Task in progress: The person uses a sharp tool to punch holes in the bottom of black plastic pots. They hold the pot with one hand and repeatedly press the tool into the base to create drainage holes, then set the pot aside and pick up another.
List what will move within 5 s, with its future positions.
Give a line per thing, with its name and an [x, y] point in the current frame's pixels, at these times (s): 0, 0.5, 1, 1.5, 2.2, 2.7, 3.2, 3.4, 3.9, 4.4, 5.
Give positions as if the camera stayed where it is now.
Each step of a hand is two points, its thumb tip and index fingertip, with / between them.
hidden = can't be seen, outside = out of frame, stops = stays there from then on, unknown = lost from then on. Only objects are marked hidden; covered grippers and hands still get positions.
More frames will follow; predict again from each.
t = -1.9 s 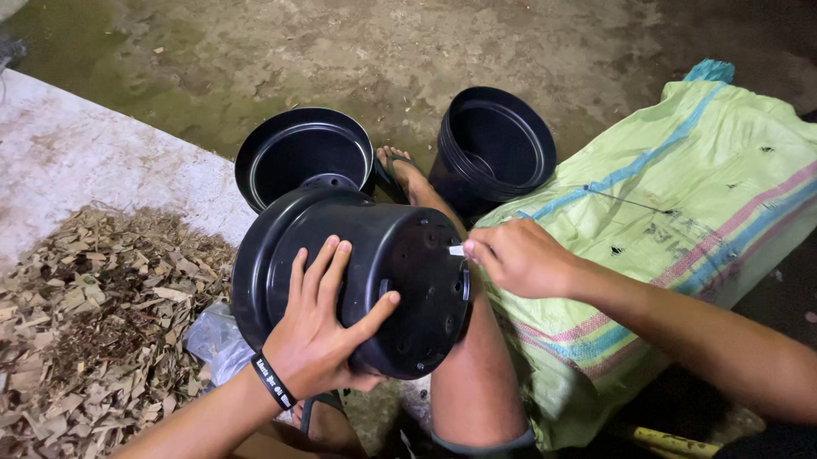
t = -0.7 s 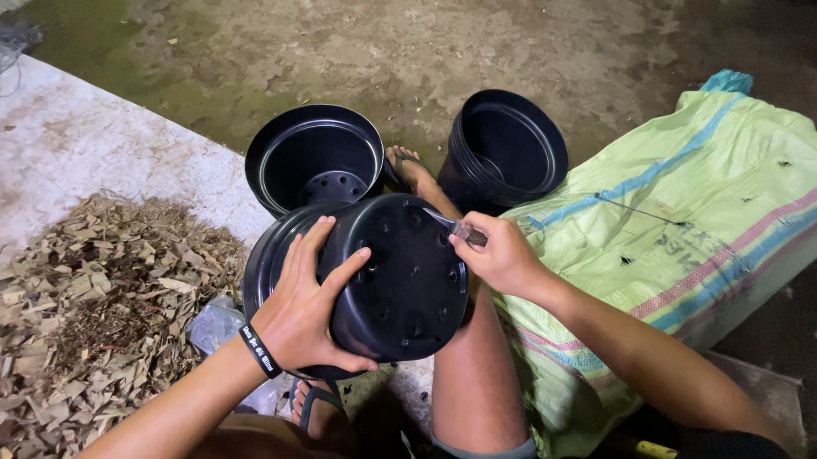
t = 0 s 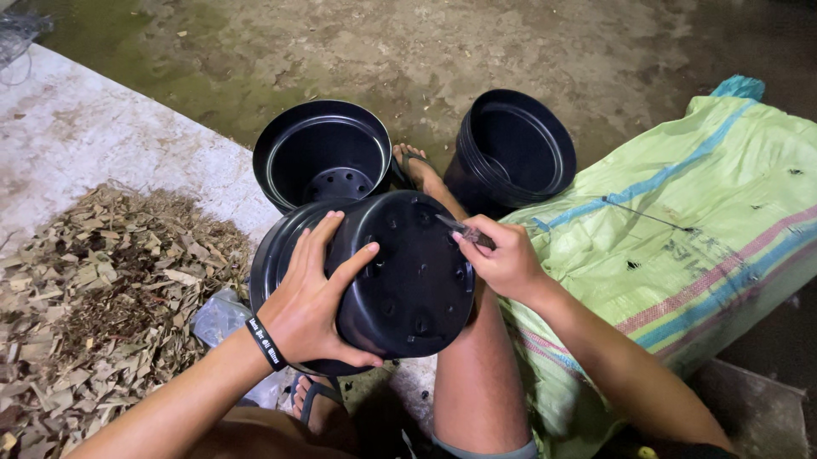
small pointed knife: [465, 231] [513, 196] [539, 193] [495, 269] [490, 274] [494, 286] [491, 293] [492, 287] [485, 290] [480, 285] [490, 282]
left hand: [377, 365]/[375, 241] [375, 362]/[371, 238] [373, 358]/[368, 232] [375, 360]/[371, 232] [384, 366]/[389, 247] [383, 375]/[399, 271] [384, 373]/[400, 269] [387, 373]/[391, 259] [383, 378]/[402, 276] [387, 375]/[399, 270] [386, 377]/[393, 266]
right hand: [458, 238]/[460, 231] [497, 209]/[510, 204] [530, 206]/[541, 201] [511, 284]/[502, 268] [519, 289]/[493, 263] [502, 288]/[498, 294] [490, 286]/[487, 303] [499, 308]/[497, 290] [493, 295]/[504, 302] [485, 295]/[498, 290] [498, 301]/[497, 288]

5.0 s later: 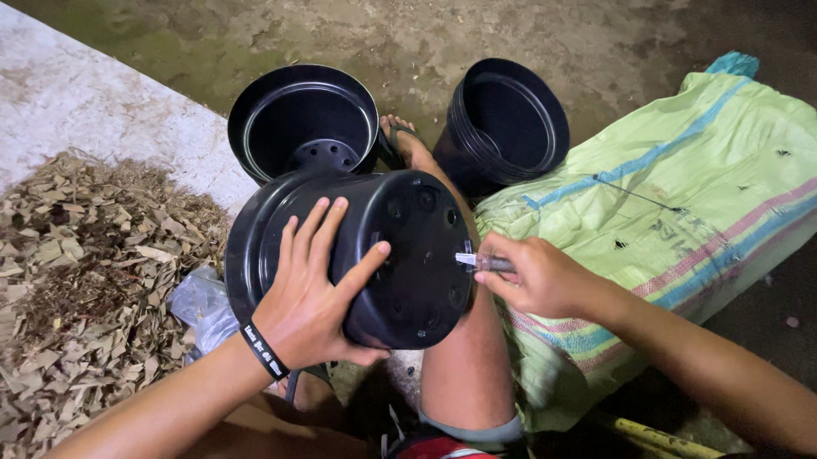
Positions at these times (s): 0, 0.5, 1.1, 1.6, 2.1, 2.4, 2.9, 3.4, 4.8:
small pointed knife: [484, 261] [473, 251] [479, 260] [477, 258] [500, 271] [481, 279] [469, 288] [480, 283] [474, 298]
left hand: [378, 357]/[388, 244] [384, 356]/[400, 238] [386, 355]/[405, 248] [384, 356]/[406, 252] [368, 335]/[359, 205] [364, 329]/[346, 192] [375, 342]/[368, 210] [377, 341]/[372, 208] [379, 356]/[408, 265]
right hand: [492, 280]/[491, 267] [482, 262]/[483, 234] [485, 270]/[497, 257] [484, 266]/[491, 266] [509, 282]/[509, 282] [500, 295]/[489, 265] [508, 301]/[471, 268] [514, 304]/[485, 271] [485, 301]/[487, 310]

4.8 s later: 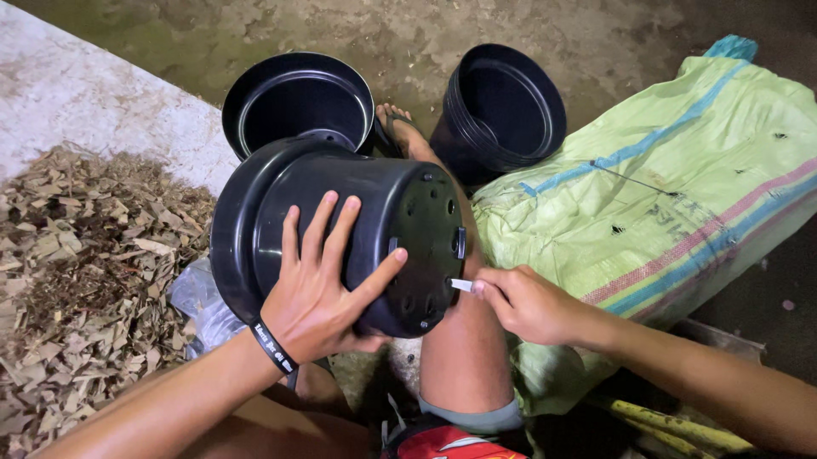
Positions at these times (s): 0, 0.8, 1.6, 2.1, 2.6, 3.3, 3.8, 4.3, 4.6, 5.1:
black plastic plant pot: [340, 237] [339, 236] [345, 238] [341, 240] [341, 236] [344, 238] [345, 240] [347, 248] [347, 225] [360, 248]
small pointed knife: [472, 287] [467, 284] [468, 287] [463, 295] [466, 288] [458, 280] [466, 287] [480, 279] [497, 240] [492, 222]
left hand: [377, 345]/[405, 253] [375, 343]/[405, 248] [384, 340]/[405, 241] [368, 343]/[397, 249] [373, 336]/[393, 235] [381, 345]/[397, 247] [382, 343]/[395, 242] [379, 329]/[378, 214] [384, 317]/[355, 216] [374, 328]/[326, 195]
right hand: [483, 289]/[485, 298] [472, 289]/[476, 292] [499, 299]/[485, 268] [464, 299]/[464, 300] [472, 296]/[463, 289] [462, 276]/[463, 300] [467, 295]/[462, 297] [493, 294]/[492, 287] [481, 271]/[476, 248] [478, 255]/[485, 232]

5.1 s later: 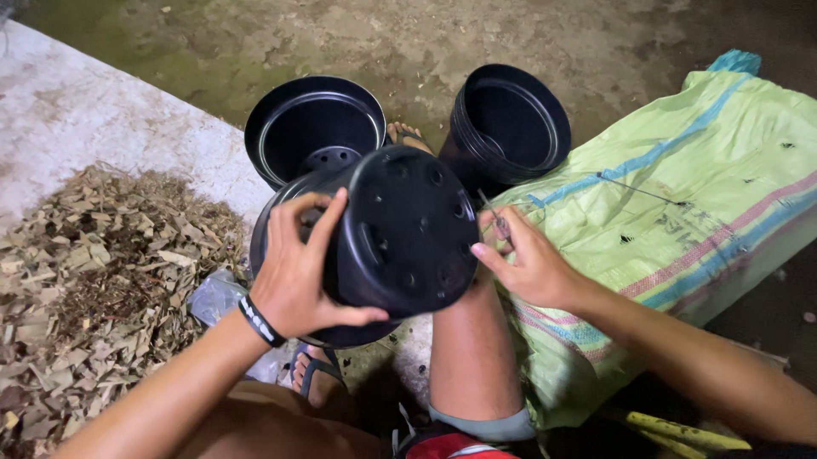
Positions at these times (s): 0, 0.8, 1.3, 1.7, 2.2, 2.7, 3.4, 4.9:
black plastic plant pot: [369, 242] [362, 234] [359, 234] [356, 220] [358, 223] [360, 218] stops
small pointed knife: [495, 219] [467, 263] [461, 260] [473, 271] [479, 273] [491, 285] [481, 287] [514, 228]
left hand: [381, 317]/[337, 190] [391, 306]/[375, 187] [395, 308]/[387, 211] [404, 327]/[423, 248] [411, 321]/[424, 252] [408, 321]/[419, 251] [414, 320]/[416, 245] [396, 293]/[361, 194]
right hand: [482, 251]/[489, 229] [511, 267]/[477, 239] [476, 269]/[466, 234] [480, 274]/[506, 289] [505, 294]/[491, 270] [493, 296]/[490, 292] [486, 291]/[477, 297] [501, 249]/[490, 250]

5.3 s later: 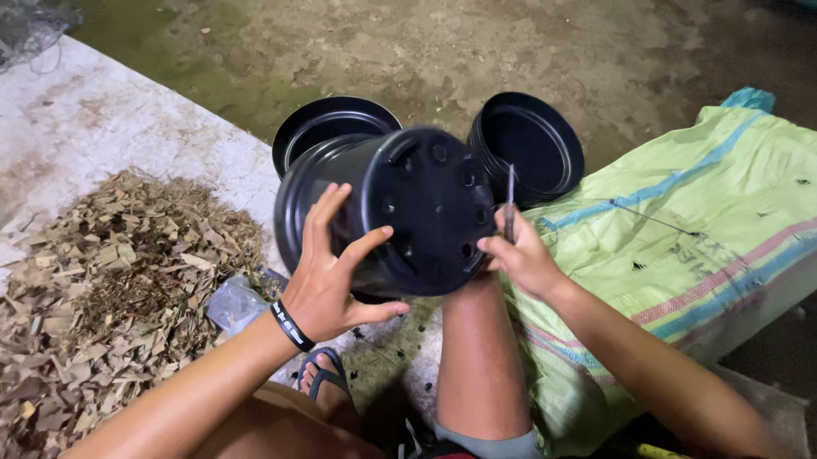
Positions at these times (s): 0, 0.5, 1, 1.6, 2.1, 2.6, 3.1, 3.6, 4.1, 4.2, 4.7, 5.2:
black plastic plant pot: [387, 214] [392, 224] [398, 270] [384, 255] [386, 249] [382, 248] stops
small pointed knife: [509, 207] [495, 214] [491, 211] [506, 268] [503, 265] [488, 259] [494, 264] [490, 266] [496, 268] [490, 268] [498, 276] [484, 280]
left hand: [404, 311]/[388, 228] [364, 307]/[356, 197] [348, 346]/[375, 228] [375, 337]/[384, 229] [381, 329]/[389, 227] [389, 325]/[394, 233] [391, 337]/[404, 253] [392, 339]/[411, 269] [394, 338]/[409, 266] [396, 341]/[410, 269] [394, 338]/[406, 265] [396, 347]/[418, 280]
right hand: [483, 241]/[492, 222] [464, 261]/[479, 220] [463, 249]/[472, 213] [530, 281]/[533, 266] [536, 282]/[522, 263] [528, 271]/[497, 239] [494, 263]/[498, 277] [510, 282]/[512, 271] [498, 270]/[501, 274] [498, 279]/[502, 264] [497, 286]/[497, 279] [490, 290]/[506, 290]

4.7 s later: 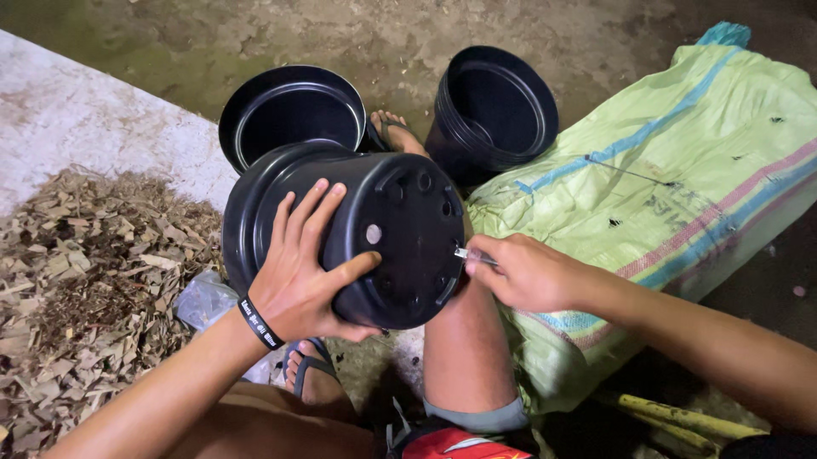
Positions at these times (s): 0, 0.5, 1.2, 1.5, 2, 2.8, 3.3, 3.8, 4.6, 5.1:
left hand: [371, 335]/[374, 258] [374, 344]/[389, 273] [374, 344]/[379, 264] [373, 339]/[385, 266] [372, 333]/[372, 243] [380, 342]/[384, 257] [378, 346]/[401, 285] [376, 347]/[401, 282] [381, 343]/[393, 274] [380, 342]/[392, 271]
right hand: [476, 266]/[475, 258] [469, 270]/[485, 268] [474, 257]/[482, 262] [484, 248]/[483, 273] [486, 273]/[482, 253] [484, 252]/[485, 242] [478, 263]/[471, 280] [483, 272]/[490, 277] [481, 267]/[478, 275] [477, 252]/[469, 278]

